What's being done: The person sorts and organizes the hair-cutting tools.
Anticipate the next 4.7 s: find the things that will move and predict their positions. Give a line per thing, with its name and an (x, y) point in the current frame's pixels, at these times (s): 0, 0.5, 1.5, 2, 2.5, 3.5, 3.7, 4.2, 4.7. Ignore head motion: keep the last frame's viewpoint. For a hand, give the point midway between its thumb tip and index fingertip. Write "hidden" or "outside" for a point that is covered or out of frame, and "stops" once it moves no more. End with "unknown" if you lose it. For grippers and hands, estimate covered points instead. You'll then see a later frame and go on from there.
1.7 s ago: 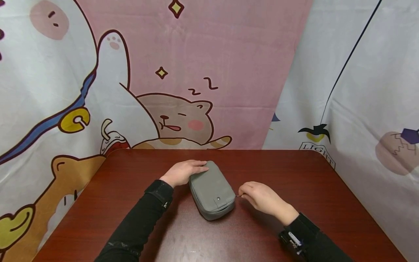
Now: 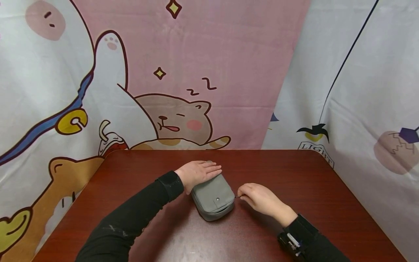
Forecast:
grey zippered tool case: (211, 190) (211, 190) (213, 186) (212, 183) stops

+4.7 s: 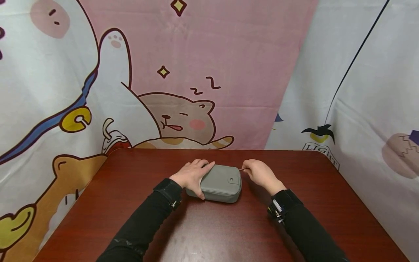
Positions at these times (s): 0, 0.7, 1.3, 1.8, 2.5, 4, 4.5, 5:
right hand: (246, 172) (250, 177) (251, 181) (251, 185) (252, 180) (253, 194) (250, 197) (249, 199)

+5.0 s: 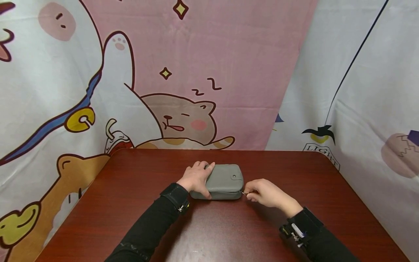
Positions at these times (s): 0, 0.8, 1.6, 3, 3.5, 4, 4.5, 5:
right hand: (249, 198) (243, 201) (239, 202) (226, 201) (220, 201) (219, 201) (219, 199) (221, 182)

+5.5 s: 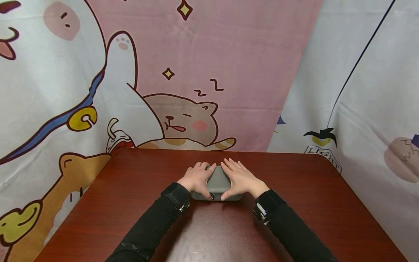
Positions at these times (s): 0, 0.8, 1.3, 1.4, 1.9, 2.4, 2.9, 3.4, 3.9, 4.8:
left hand: (216, 182) (216, 183) (213, 184) (210, 183) (196, 187) (206, 200) (212, 202) (213, 200) (213, 199) (209, 198)

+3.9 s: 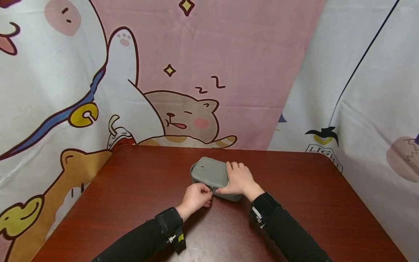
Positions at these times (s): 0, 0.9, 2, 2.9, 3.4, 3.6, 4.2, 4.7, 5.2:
left hand: (214, 196) (209, 195) (193, 188) (190, 185) (188, 181) (188, 179) (189, 172) (191, 170) (193, 169)

